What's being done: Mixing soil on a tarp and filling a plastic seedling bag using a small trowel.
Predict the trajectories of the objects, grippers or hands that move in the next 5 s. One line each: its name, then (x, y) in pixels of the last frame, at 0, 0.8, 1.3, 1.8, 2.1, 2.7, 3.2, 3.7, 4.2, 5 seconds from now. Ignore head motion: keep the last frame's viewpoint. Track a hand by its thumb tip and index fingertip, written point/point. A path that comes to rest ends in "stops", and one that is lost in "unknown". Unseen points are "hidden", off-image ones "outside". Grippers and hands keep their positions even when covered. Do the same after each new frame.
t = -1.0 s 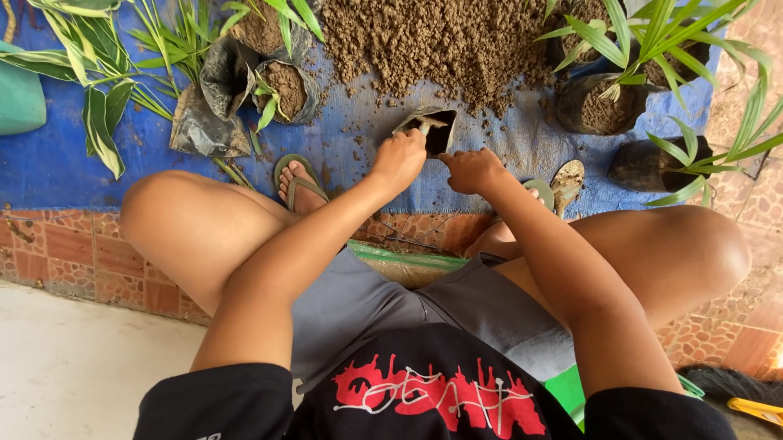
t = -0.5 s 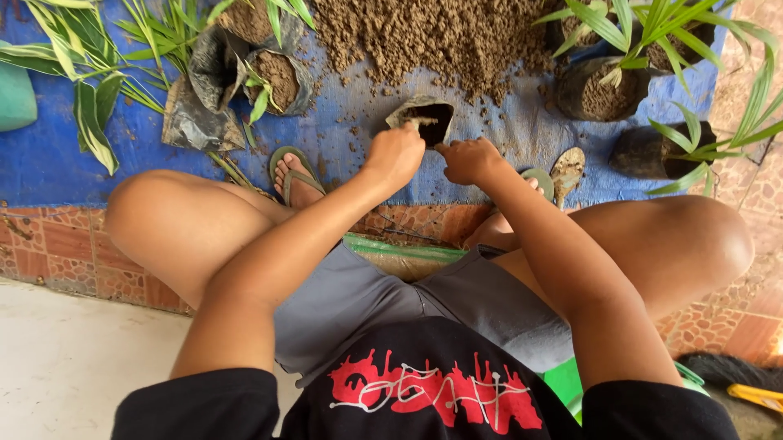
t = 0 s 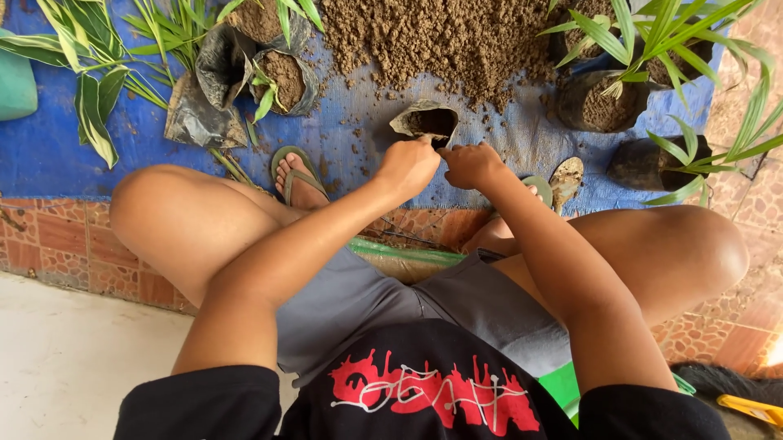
small trowel with blue handle: (425, 139) (415, 120) (411, 122) (415, 98) (348, 71) (344, 77) (376, 90) (401, 129) (424, 109) (428, 119)
left hand: (425, 151)/(417, 167) (411, 145)/(406, 156) (411, 147)/(408, 160) (380, 91)/(380, 105) (354, 109)/(348, 102) (340, 102)/(344, 103) (350, 124)/(353, 121) (383, 149)/(385, 149) (411, 129)/(404, 133) (416, 133)/(412, 135)

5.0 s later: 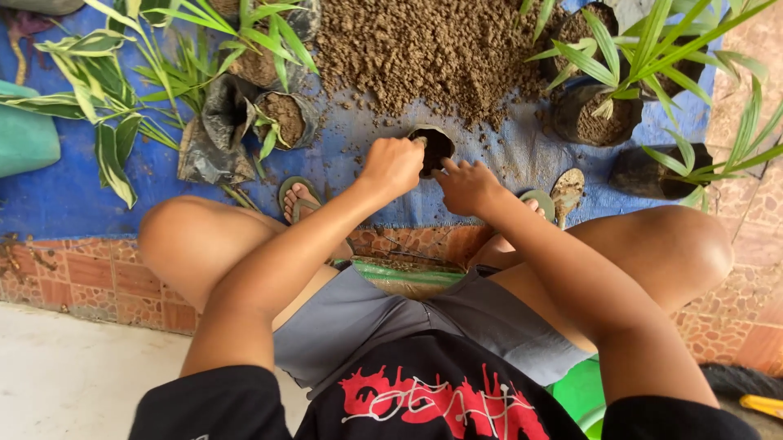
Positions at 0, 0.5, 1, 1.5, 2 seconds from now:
left hand: (409, 157)/(404, 160) (408, 142)/(402, 152) stops

